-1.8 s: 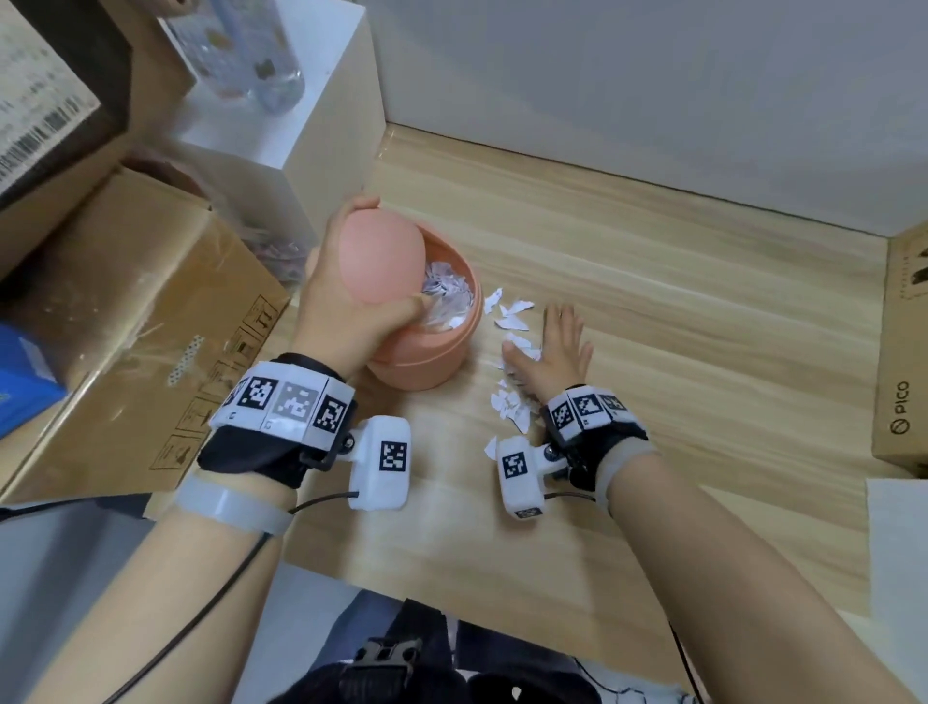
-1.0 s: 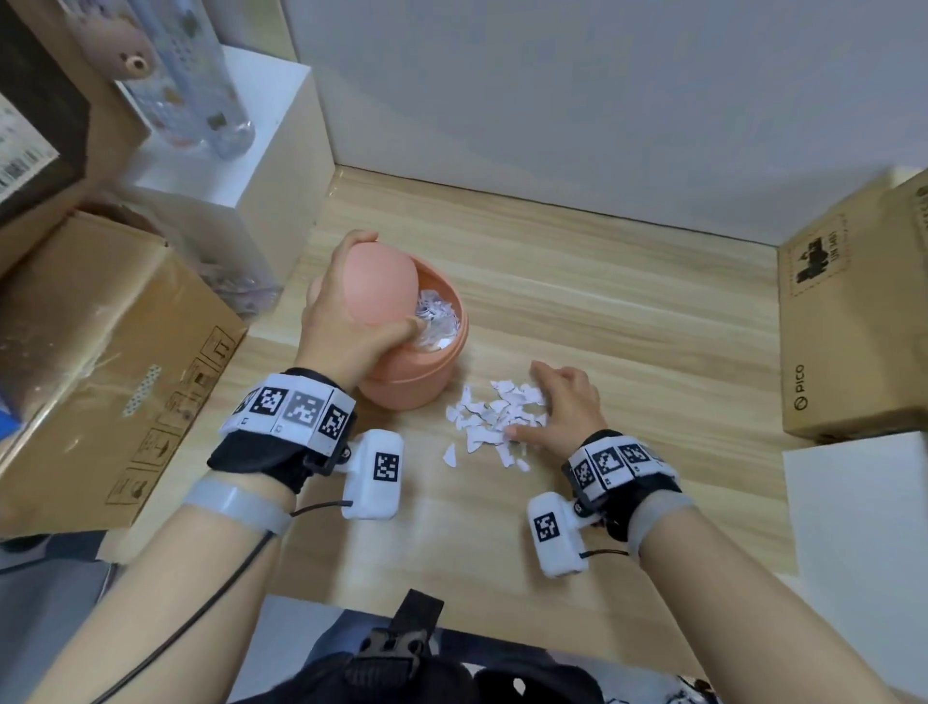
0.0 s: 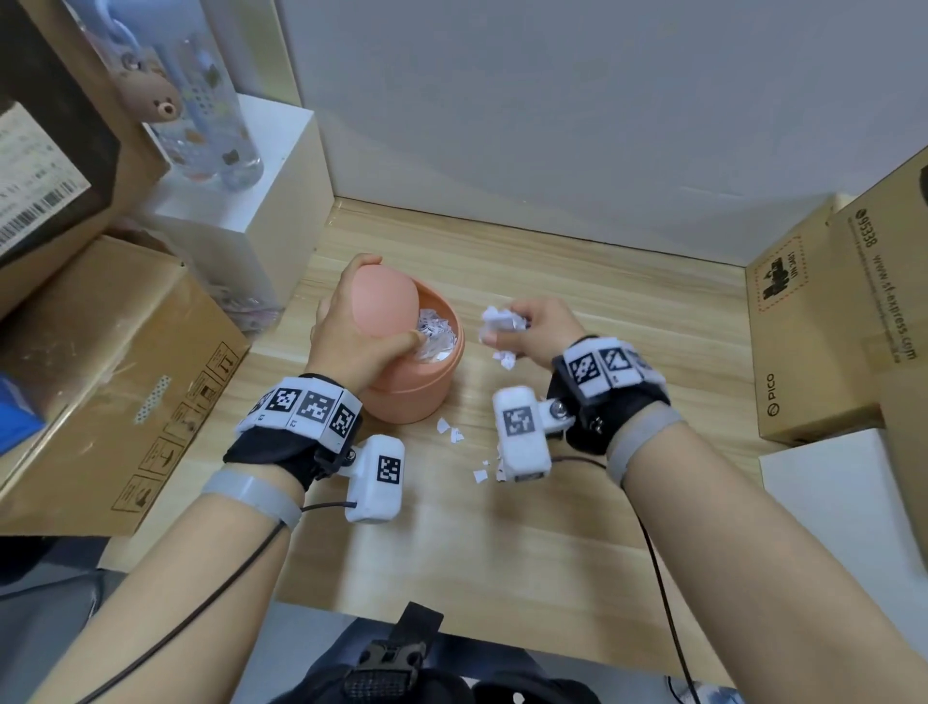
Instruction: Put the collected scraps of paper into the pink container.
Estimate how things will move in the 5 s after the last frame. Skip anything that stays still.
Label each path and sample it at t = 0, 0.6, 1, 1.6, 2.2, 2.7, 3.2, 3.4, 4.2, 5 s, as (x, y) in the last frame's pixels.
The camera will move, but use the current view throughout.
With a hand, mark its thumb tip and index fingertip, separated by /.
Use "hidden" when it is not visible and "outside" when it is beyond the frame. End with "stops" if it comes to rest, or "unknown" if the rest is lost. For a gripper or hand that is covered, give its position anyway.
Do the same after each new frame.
pink container swing lid: (384, 300) (385, 300) (381, 300) (386, 301) (375, 305) (380, 305) (388, 306) (395, 308) (400, 311) (403, 312)
white paper scraps: (502, 321) (435, 326) (490, 440) (490, 440) (479, 418) (488, 445) (502, 449) (506, 448) (446, 324) (494, 451)
left hand: (425, 336)/(387, 256) (421, 335)/(385, 255) (424, 324)/(388, 256) (423, 336)/(388, 254) (420, 338)/(377, 259) (422, 337)/(379, 259) (429, 338)/(389, 260) (434, 341)/(395, 262) (441, 344)/(404, 264) (447, 342)/(410, 260)
right hand: (476, 341)/(490, 328) (433, 280)/(432, 295) (423, 241)/(397, 307) (479, 274)/(458, 305) (454, 478)/(495, 379) (474, 440)/(471, 438) (504, 491)/(478, 436) (499, 464)/(493, 452) (451, 332)/(442, 313) (509, 460)/(513, 448)

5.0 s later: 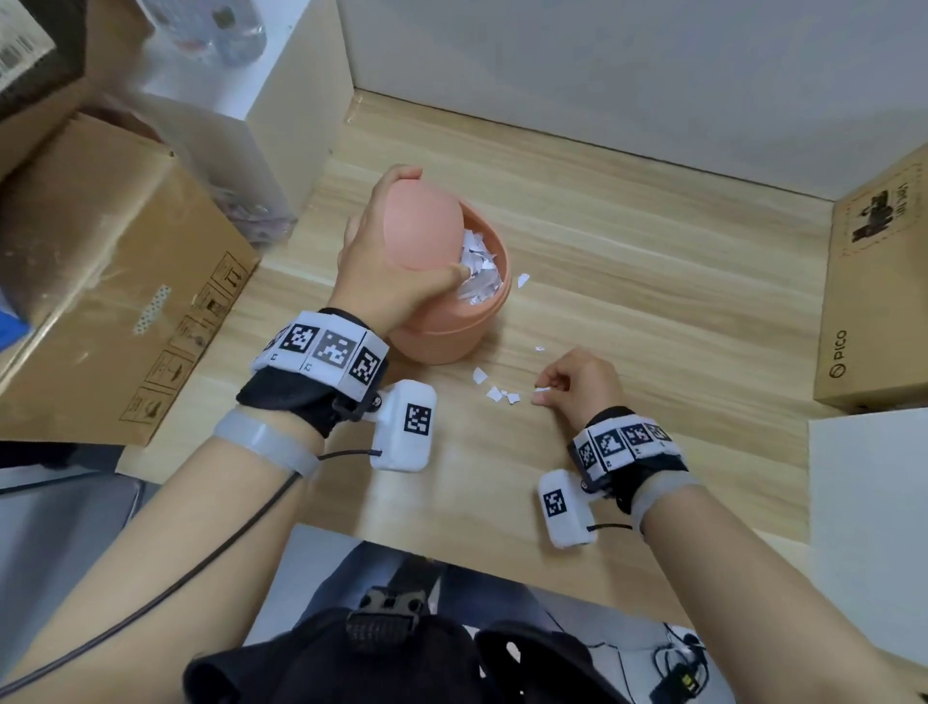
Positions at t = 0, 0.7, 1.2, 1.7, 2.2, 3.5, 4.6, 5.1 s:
pink container swing lid: (423, 225) (422, 224) (422, 224) (421, 223) (422, 225) (420, 202) (420, 198) (418, 218)
white paper scraps: (516, 392) (497, 392) (485, 385) (481, 381) (479, 391) (530, 259) (469, 216) (472, 263)
left hand: (474, 265)/(435, 159) (464, 266)/(427, 164) (461, 266)/(424, 166) (463, 266)/(425, 166) (467, 268)/(429, 166) (465, 243)/(430, 137) (471, 240)/(431, 139) (466, 261)/(426, 157)
right hand: (531, 401)/(537, 389) (507, 392)/(510, 396) (490, 393)/(498, 395) (475, 375)/(479, 373) (475, 398)/(477, 388) (535, 270)/(531, 277) (470, 235)/(478, 219) (520, 399)/(524, 377)

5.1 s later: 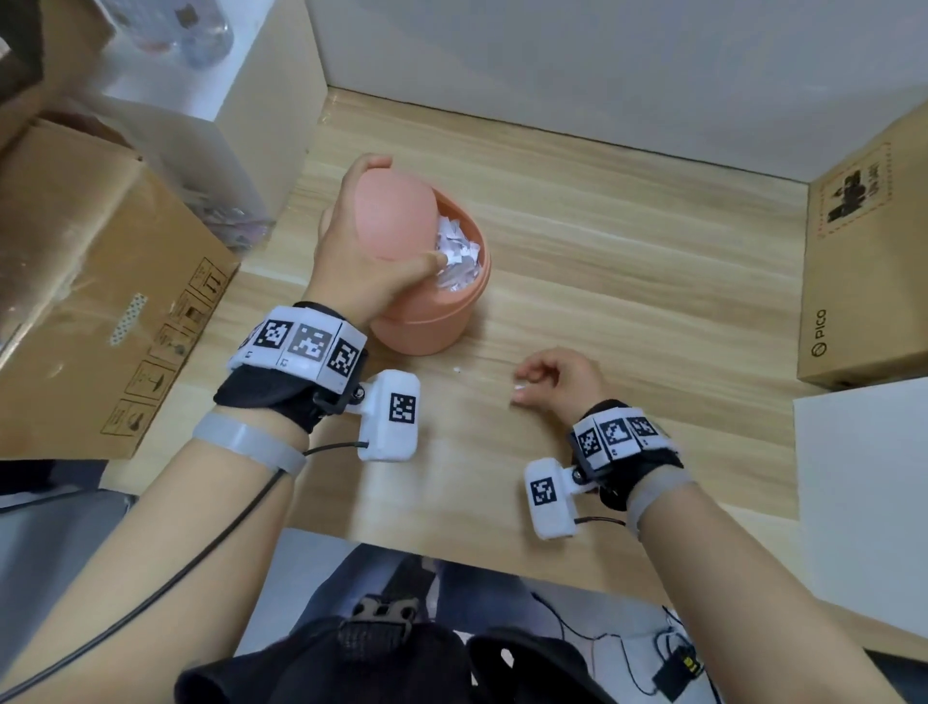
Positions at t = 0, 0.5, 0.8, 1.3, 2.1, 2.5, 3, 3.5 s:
pink container swing lid: (396, 213) (393, 213) (395, 211) (398, 212) (443, 206) (466, 196) (472, 184) (478, 210)
left hand: (447, 255)/(401, 151) (442, 254)/(396, 156) (440, 253)/(399, 151) (436, 255)/(395, 156) (484, 253)/(447, 150) (518, 238)/(482, 137) (523, 234)/(482, 115) (498, 240)/(461, 162)
right hand: (510, 393)/(512, 371) (508, 401)/(522, 391) (497, 393)/(514, 396) (442, 367)/(456, 361) (514, 235)/(521, 227) (524, 144)/(471, 206) (563, 112)/(487, 193) (572, 199)/(546, 223)

